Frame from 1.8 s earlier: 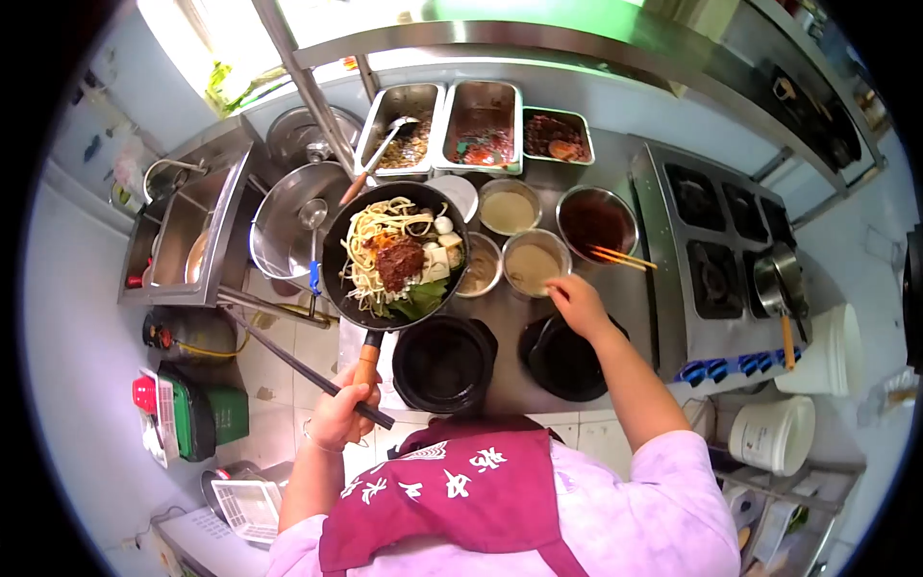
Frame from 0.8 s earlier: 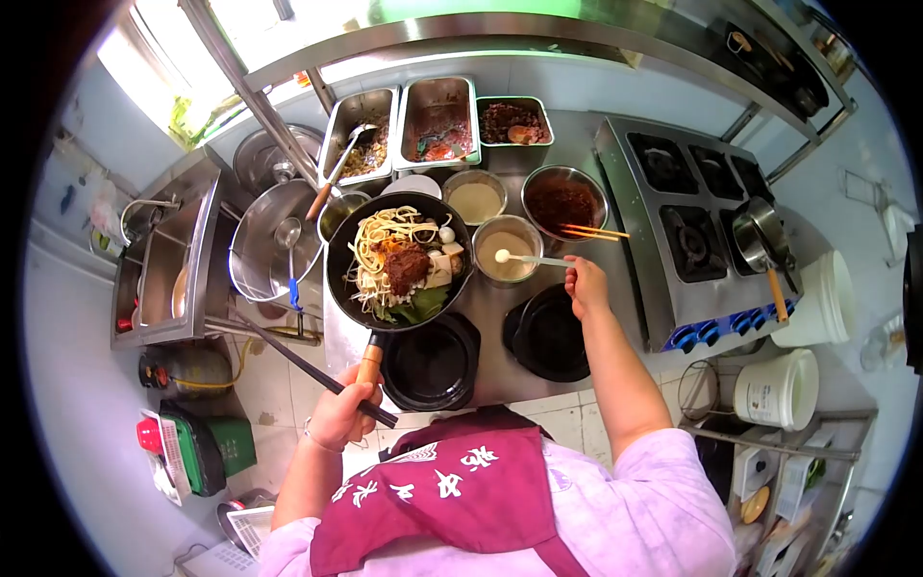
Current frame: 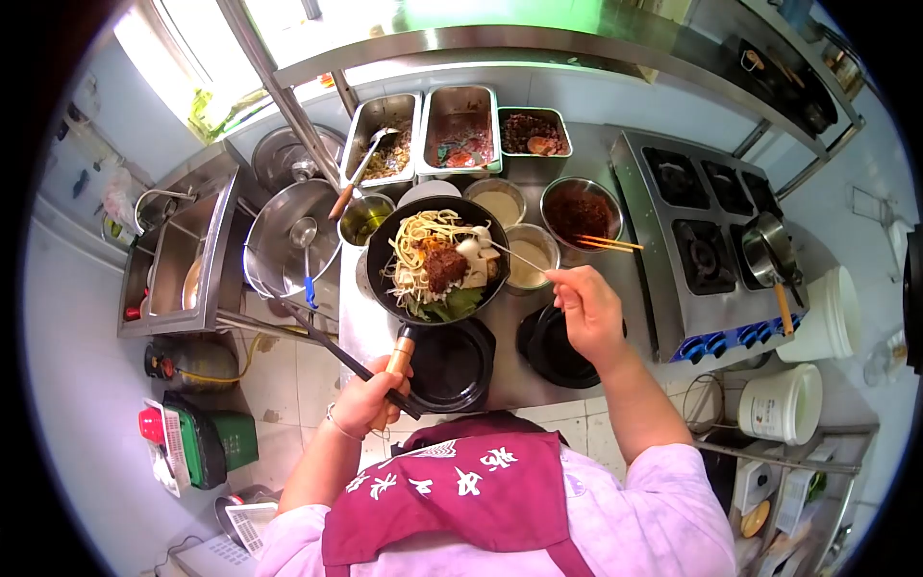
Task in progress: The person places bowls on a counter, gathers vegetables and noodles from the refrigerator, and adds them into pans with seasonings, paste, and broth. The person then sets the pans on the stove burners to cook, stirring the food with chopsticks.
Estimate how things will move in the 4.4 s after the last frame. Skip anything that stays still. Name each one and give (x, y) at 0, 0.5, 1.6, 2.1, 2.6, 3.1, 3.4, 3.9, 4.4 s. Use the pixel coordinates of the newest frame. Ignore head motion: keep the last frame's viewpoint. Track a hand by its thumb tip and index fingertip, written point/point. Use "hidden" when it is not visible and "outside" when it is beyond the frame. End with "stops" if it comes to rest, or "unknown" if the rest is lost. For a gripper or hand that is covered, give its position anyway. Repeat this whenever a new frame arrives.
black pan with wooden handle: (437, 263) (426, 261) (428, 255) (391, 263) (394, 261) (398, 257) (374, 272) (345, 294) (354, 287)
long black chopsticks: (350, 362) (340, 364) (345, 359) (318, 377) (323, 372) (323, 363) (315, 392) (299, 415) (305, 407)
small metal seasoning spoon: (513, 254) (531, 269) (494, 235) hidden hidden hidden hidden hidden hidden
small green-handled spoon: hidden hidden hidden (501, 215) (515, 213) (449, 225) (481, 194) hidden hidden
left hand: (398, 376)/(409, 374) (392, 379)/(402, 376) (391, 373)/(402, 370) (371, 385)/(380, 380) (374, 378)/(383, 375) (377, 374)/(388, 371) (364, 394)/(373, 389) (350, 414)/(358, 407) (355, 406)/(364, 400)
right hand: (573, 280)/(558, 270) (555, 267)/(548, 267) (555, 260)/(543, 250) (508, 212)/(504, 211) (557, 218)/(547, 216) (514, 243)/(501, 234) (501, 195)/(492, 196) (463, 211)/(454, 214) (498, 209)/(486, 209)

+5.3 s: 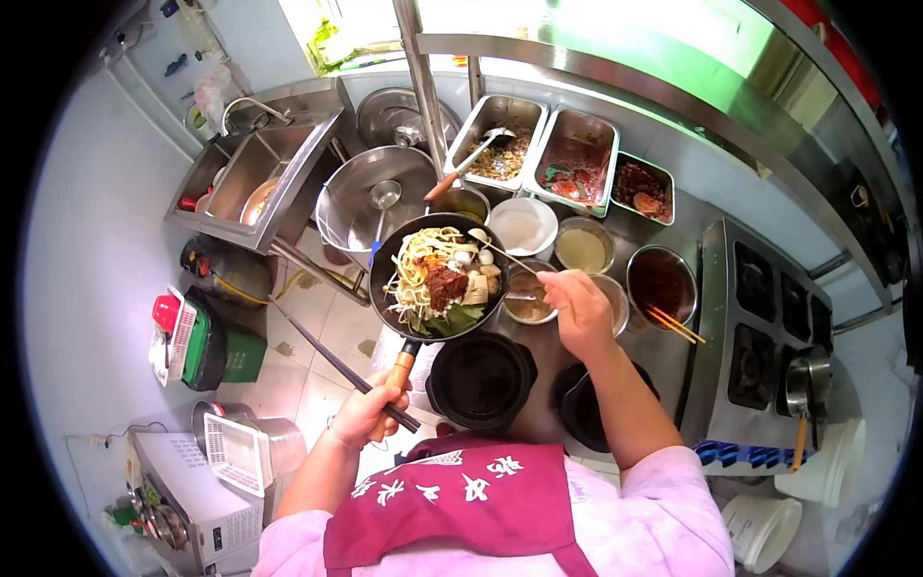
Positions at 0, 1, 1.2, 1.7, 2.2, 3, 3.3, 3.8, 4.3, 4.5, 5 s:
black pan with wooden handle: (437, 278) (270, 272) (263, 286) (281, 271) (295, 263) (299, 236) (301, 229) (300, 226) (300, 231) stops
long black chopsticks: (343, 368) (221, 342) (215, 348) (239, 326) (250, 315) (265, 287) (270, 279) (270, 276) (271, 280) stops
small metal seasoning spoon: (505, 254) (489, 240) stops
steel ladle with blue handle: (382, 216) (324, 212) (341, 213) (354, 215) (338, 225) (290, 197) (278, 205) (278, 221) (288, 226) (291, 228) (297, 226)
left hand: (396, 389)/(406, 387) (251, 354)/(257, 351) (243, 361)/(248, 358) (259, 338)/(264, 337) (270, 328)/(276, 327) (286, 298)/(289, 299) (292, 283)/(295, 290) (293, 283)/(295, 288) (292, 284)/(295, 295) (294, 286)/(297, 296) (297, 292)/(300, 298)
right hand: (565, 281)/(552, 271) (351, 252)/(366, 250) (361, 251)/(366, 259) (379, 245)/(387, 243) (361, 253)/(361, 255) (305, 233)/(312, 240) (276, 251)/(290, 258) (274, 292)/(292, 291) (287, 311)/(303, 305) (291, 315)/(306, 309) (299, 319)/(319, 308)

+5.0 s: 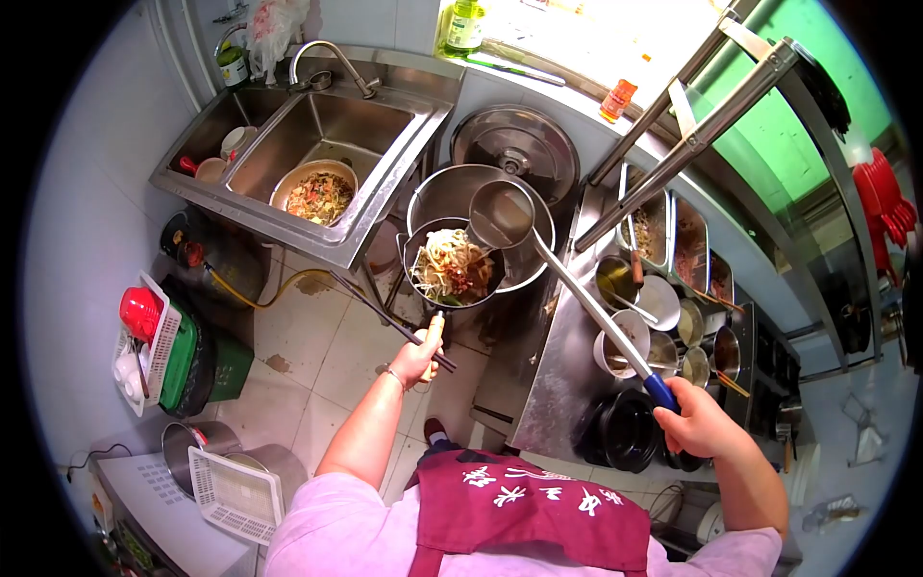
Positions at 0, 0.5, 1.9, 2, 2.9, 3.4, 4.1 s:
black pan with wooden handle: (454, 265) (457, 266) (426, 303) (423, 305) (448, 271) (454, 263) (448, 294)
long black chopsticks: (395, 323) (398, 325) (361, 376) (359, 381) (385, 339) (391, 327) (368, 374)
steel ladle with blue handle: (575, 290) (569, 289) (509, 270) (507, 272) (577, 260) (568, 287) (516, 267)
left hand: (440, 338)/(439, 345) (442, 341)/(441, 346) (409, 393)/(411, 389) (408, 397)/(409, 392) (429, 357)/(431, 355) (435, 346)/(436, 348) (415, 391)/(416, 386)
right hand: (657, 414)/(659, 399) (653, 418)/(662, 392) (538, 318)/(539, 313) (538, 320)/(537, 316) (656, 382)/(657, 370) (662, 424)/(670, 397) (532, 309)/(535, 324)

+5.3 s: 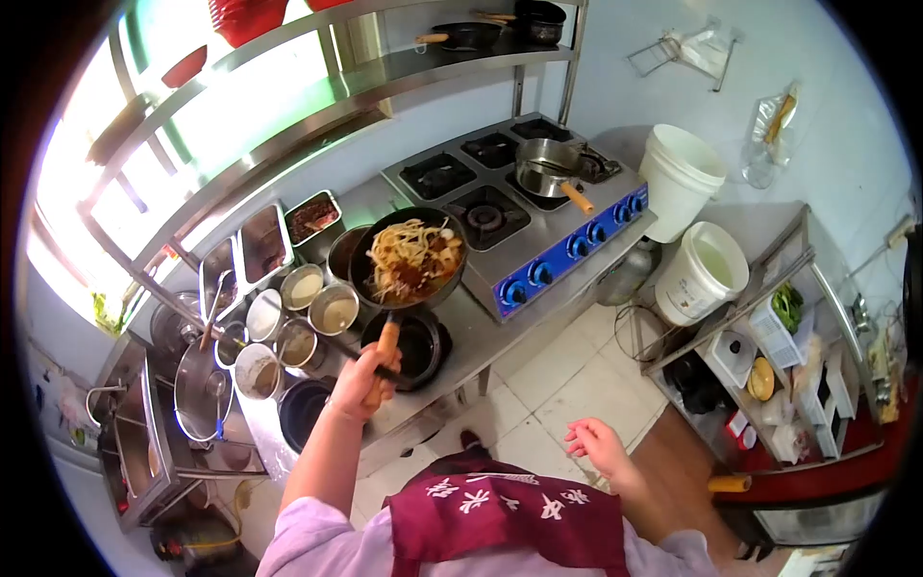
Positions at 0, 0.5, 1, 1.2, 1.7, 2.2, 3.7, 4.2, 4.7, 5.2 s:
black pan with wooden handle: (408, 261) (477, 205) (486, 197) stops
long black chopsticks: (361, 359) (427, 245) (444, 234) (451, 237) (426, 307) (460, 398) (543, 162) (520, 147) (507, 162) (529, 147)
left hand: (384, 352)/(395, 356) (470, 250)/(473, 256) (492, 238)/(491, 247) (497, 235)/(501, 243) (445, 276)/(450, 269) (517, 370)/(526, 360) (465, 260)/(465, 260) (494, 250)/(497, 262) stops
right hand: (579, 429)/(571, 429) (624, 366)/(619, 370) (579, 296)/(579, 295) (546, 278)/(554, 278) (542, 286)/(541, 277) (541, 282)/(542, 273) (568, 141)/(559, 148) (520, 125)/(517, 137) stops

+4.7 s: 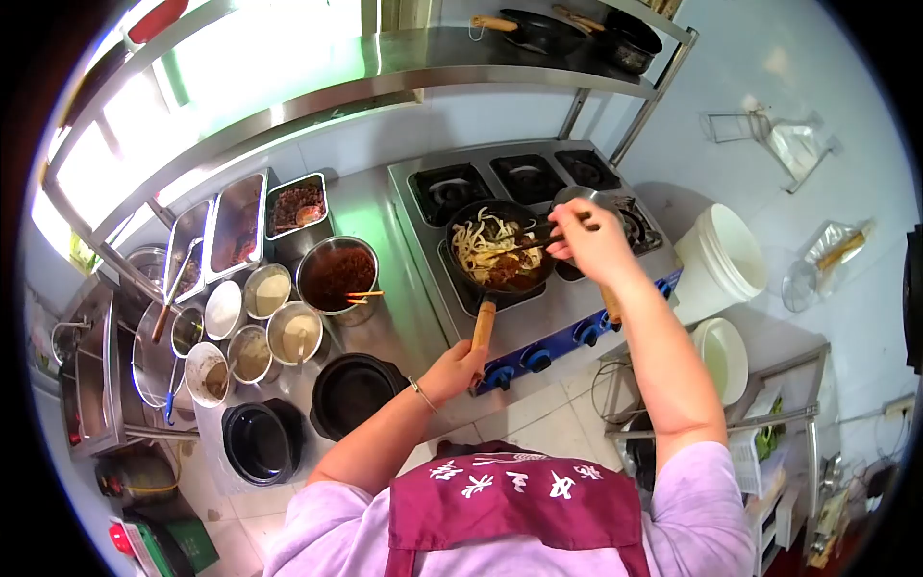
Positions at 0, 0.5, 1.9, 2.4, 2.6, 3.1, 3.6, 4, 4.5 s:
long black chopsticks: (541, 238) (577, 236) (510, 310) stops
long black chopsticks: hidden hidden (706, 327) (729, 431) (724, 455) (725, 464) (720, 464) (720, 469) (730, 477)
steel saucepan with wooden handle: (580, 213) (580, 213) (578, 224) (726, 355) (737, 388) (735, 412) (729, 416) (731, 421) (739, 442)
clear round plastic container: hidden hidden (834, 516) (834, 516) (834, 516) (835, 515) (828, 524) (825, 534) (833, 509)
left hand: (483, 349)/(488, 357) (483, 349)/(488, 357) (621, 287)/(617, 289) (729, 465)/(727, 455) (738, 467)/(729, 476) (739, 489)/(736, 489) (735, 488)/(731, 489) (735, 492)/(731, 492) (743, 504)/(736, 505)
right hand: (562, 206)/(555, 219) (570, 220)/(565, 229) (716, 381)/(708, 374) (738, 479)/(736, 467) (741, 500)/(741, 496) (833, 529)/(828, 530) (827, 542)/(817, 547) (827, 547)/(814, 546) (832, 532)/(830, 519)

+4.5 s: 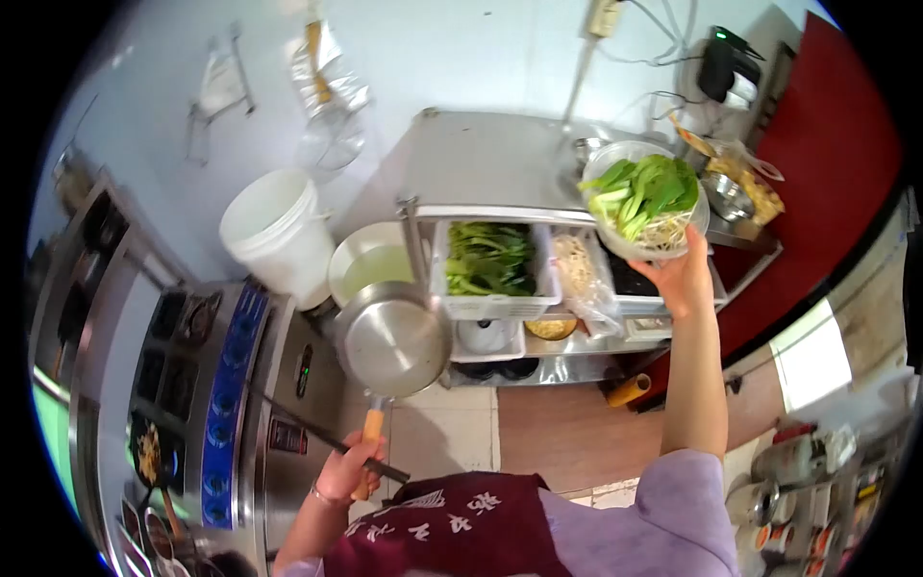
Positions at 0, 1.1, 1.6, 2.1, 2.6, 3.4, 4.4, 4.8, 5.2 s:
long black chopsticks: (326, 436) (311, 454) (319, 455) (323, 455) (322, 469) (324, 473) (313, 522) outside hidden
steel saucepan with wooden handle: (391, 340) (371, 403) (382, 404) (396, 377) (382, 379) (368, 380) (329, 426) outside hidden
clear round plastic container: (643, 202) (377, 359) (389, 358) (446, 302) (705, 243) (635, 351) hidden hidden hidden
left hand: (376, 441)/(379, 447) (362, 471)/(373, 470) (370, 473)/(380, 471) (374, 472)/(385, 470) (362, 472)/(372, 470) (351, 463)/(365, 464) (347, 518)/(354, 510) outside unknown
right hand: (692, 223)/(665, 213) (420, 398)/(383, 381) (432, 397)/(401, 378) (497, 320)/(503, 281) (736, 282)/(715, 271) (653, 352)/(646, 359) (564, 425)/(564, 435) (429, 477)/(433, 478) outside

